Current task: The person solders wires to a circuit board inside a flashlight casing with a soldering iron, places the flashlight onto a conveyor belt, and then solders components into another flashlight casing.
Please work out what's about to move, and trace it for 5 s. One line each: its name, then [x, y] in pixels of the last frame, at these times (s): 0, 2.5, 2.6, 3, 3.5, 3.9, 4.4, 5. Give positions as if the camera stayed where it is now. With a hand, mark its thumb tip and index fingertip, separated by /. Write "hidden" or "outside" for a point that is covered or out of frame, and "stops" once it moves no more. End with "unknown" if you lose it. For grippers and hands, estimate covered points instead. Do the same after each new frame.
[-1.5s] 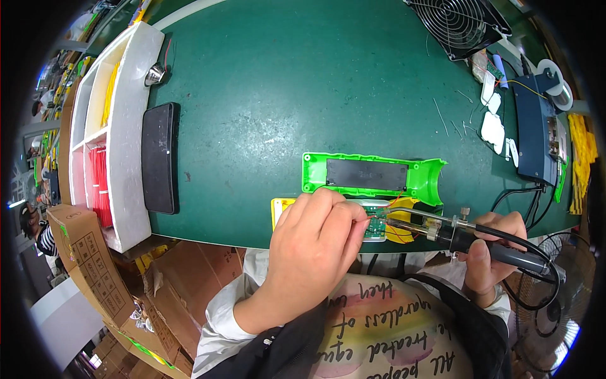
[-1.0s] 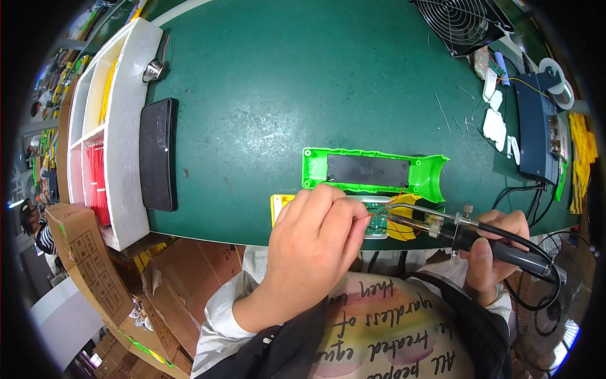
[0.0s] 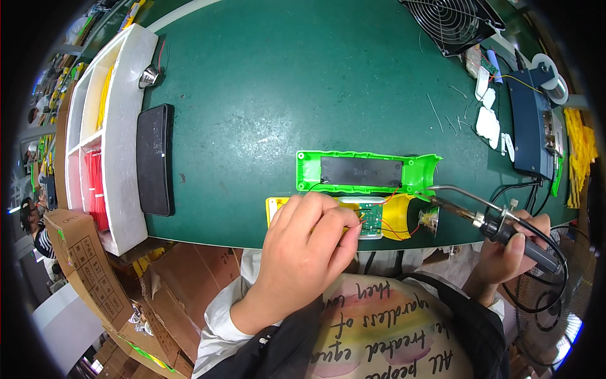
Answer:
soldering iron with solder feed tube: [500, 230] [458, 247] [459, 246] [466, 244] [511, 167] [494, 112] [488, 119] [481, 119]
right hand: [519, 237]/[520, 225] [466, 256]/[483, 234] [469, 258]/[485, 236] [475, 256]/[489, 234] [540, 169]/[539, 168] [516, 104]/[514, 108] [510, 111]/[509, 114] [505, 110]/[501, 114]

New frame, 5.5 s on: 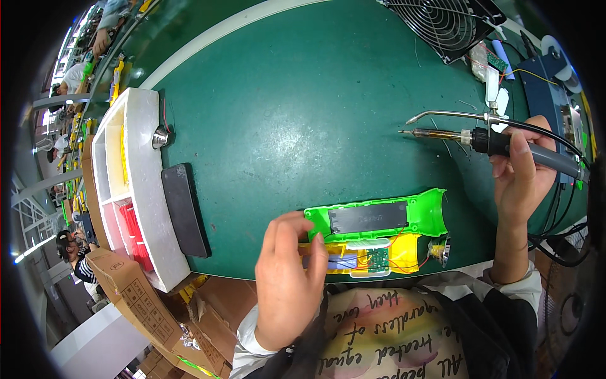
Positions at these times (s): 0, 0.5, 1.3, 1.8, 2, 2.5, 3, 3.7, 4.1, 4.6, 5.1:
soldering iron with solder feed tube: [490, 141] [501, 139] [496, 132] [526, 128] [556, 148] [540, 153] [535, 143] [553, 145] [543, 141] [522, 149] [507, 149]
green flashlight cover with solar panel: [375, 217] [378, 224] [359, 258] [336, 228] [225, 122] [185, 13] [164, 29] stops
yellow flashlight casing with circuit board: [361, 258] [361, 258] [360, 243] [340, 244] [235, 129] [191, 10] [171, 30] stops
yellow flashlight casing with circuit board: hidden hidden outside outside outside outside outside [293, 152] [303, 159] stops
silver LED reflector with wires: [162, 137] [162, 137] [162, 137] [162, 137] [162, 137] [162, 137] [162, 137] [162, 137] [192, 167] [245, 213] [258, 208]
left hand: [314, 236]/[308, 231] [345, 226]/[347, 207] [344, 272]/[346, 241] [333, 254]/[321, 215] [239, 149]/[205, 124] [196, 21]/[172, 17] outside [319, 208]/[300, 191] [202, 79]/[193, 79] [260, 204]/[255, 201] [282, 215]/[279, 212]
right hand: [515, 130]/[514, 135] [521, 131]/[520, 128] [513, 122]/[512, 119] [538, 124]/[540, 124] [563, 139]/[563, 137] [547, 145]/[545, 151] [545, 135]/[538, 134] [553, 131]/[551, 126] [552, 132]/[549, 133] [524, 135]/[528, 138] [513, 140]/[520, 145]

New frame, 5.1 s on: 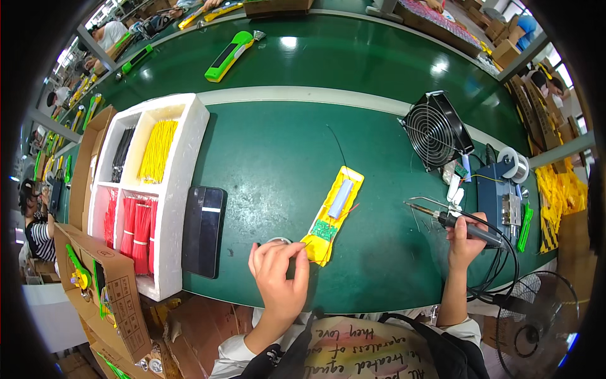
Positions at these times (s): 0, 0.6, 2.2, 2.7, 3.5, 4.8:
soldering iron with solder feed tube: [455, 223] [417, 246] [395, 245] [395, 246] [439, 241] [396, 246]
silver LED reflector with wires: [280, 244] [289, 247] [292, 248] [291, 248] [291, 250] [294, 253]
left hand: [300, 252]/[299, 250] [313, 250]/[309, 247] [316, 250]/[312, 250] [316, 251]/[311, 250] [313, 260]/[313, 250] [319, 256]/[314, 253]
right hand: [460, 217]/[465, 220] [427, 242]/[436, 238] [403, 244]/[413, 236] [405, 245]/[414, 237] [445, 237]/[453, 238] [405, 244]/[414, 235]

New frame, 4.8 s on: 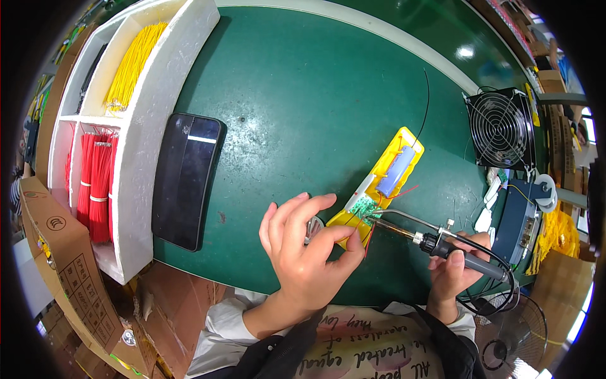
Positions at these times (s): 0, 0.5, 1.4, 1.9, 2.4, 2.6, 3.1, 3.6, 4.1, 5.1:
soldering iron with solder feed tube: [442, 248] [442, 249] [455, 255] [481, 256] [509, 250] [512, 251] [508, 254] [476, 211] [481, 206] [457, 260]
yellow flashlight casing with circuit board: [381, 189] [381, 189] [381, 189] [381, 189] [378, 194] [363, 229] [372, 243] [376, 249] [381, 248] [381, 248]
silver LED reflector with wires: [313, 228] [314, 228] [314, 228] [294, 216] [277, 187] [413, 167] [427, 205] [426, 243] stops
left hand: [345, 236]/[343, 234] [343, 236]/[343, 234] [344, 235]/[345, 235] [340, 232]/[339, 231] [363, 203]/[377, 177] [360, 227]/[388, 220] [351, 253]/[354, 221] [364, 250]/[366, 241] [382, 254]/[385, 249] [369, 260]/[378, 256]
right hand: [456, 252]/[461, 240] [456, 255]/[462, 241] [472, 262]/[473, 246] [498, 265]/[494, 257] [519, 255]/[517, 251] [520, 257]/[517, 254] [520, 257]/[518, 256] [481, 210]/[488, 210] [491, 203]/[492, 201] [466, 258]/[473, 253]

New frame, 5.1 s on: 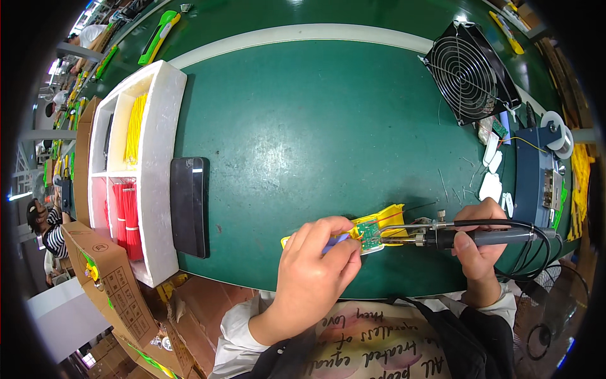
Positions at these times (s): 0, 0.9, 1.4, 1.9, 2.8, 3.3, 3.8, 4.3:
soldering iron with solder feed tube: [447, 239] [443, 238] [441, 238] [445, 238] [475, 174] [477, 173] [476, 197] [456, 240]
left hand: [349, 251]/[352, 245] [348, 248]/[351, 243] [349, 248]/[352, 242] [348, 247]/[352, 243] [289, 278]/[300, 263] [325, 253]/[321, 235] [346, 257]/[351, 247] [346, 254]/[352, 250]
right hand: [456, 235]/[467, 227] [453, 235]/[464, 228] [452, 235]/[463, 227] [459, 233]/[467, 225] [489, 168]/[493, 170] [492, 166]/[493, 166] [493, 191]/[493, 188] [469, 236]/[482, 228]

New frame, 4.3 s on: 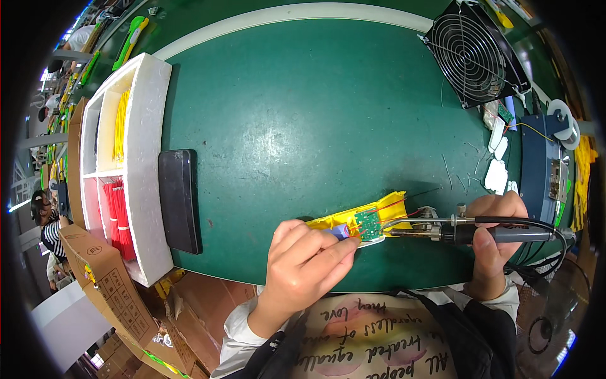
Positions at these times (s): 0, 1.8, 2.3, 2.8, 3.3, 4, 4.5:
soldering iron with solder feed tube: [462, 234] [452, 237] [452, 237] [458, 236] [487, 216] [534, 190] [516, 173]
yellow flashlight casing with circuit board: [348, 227] [348, 227] [348, 227] [348, 227] [345, 227] [315, 181] outside
silver LED reflector with wires: [426, 216] [426, 216] [426, 216] [426, 216] [426, 216] [396, 202] outside
left hand: [344, 247]/[350, 244] [349, 249]/[351, 241] [348, 249]/[350, 241] [348, 248]/[350, 240] [349, 247]/[351, 239] [299, 201]/[296, 159] outside
right hand: [477, 231]/[490, 221] [465, 232]/[479, 222] [465, 235]/[478, 226] [473, 234]/[486, 224] [507, 214]/[514, 205] [547, 192]/[549, 186] [526, 175]/[527, 168]

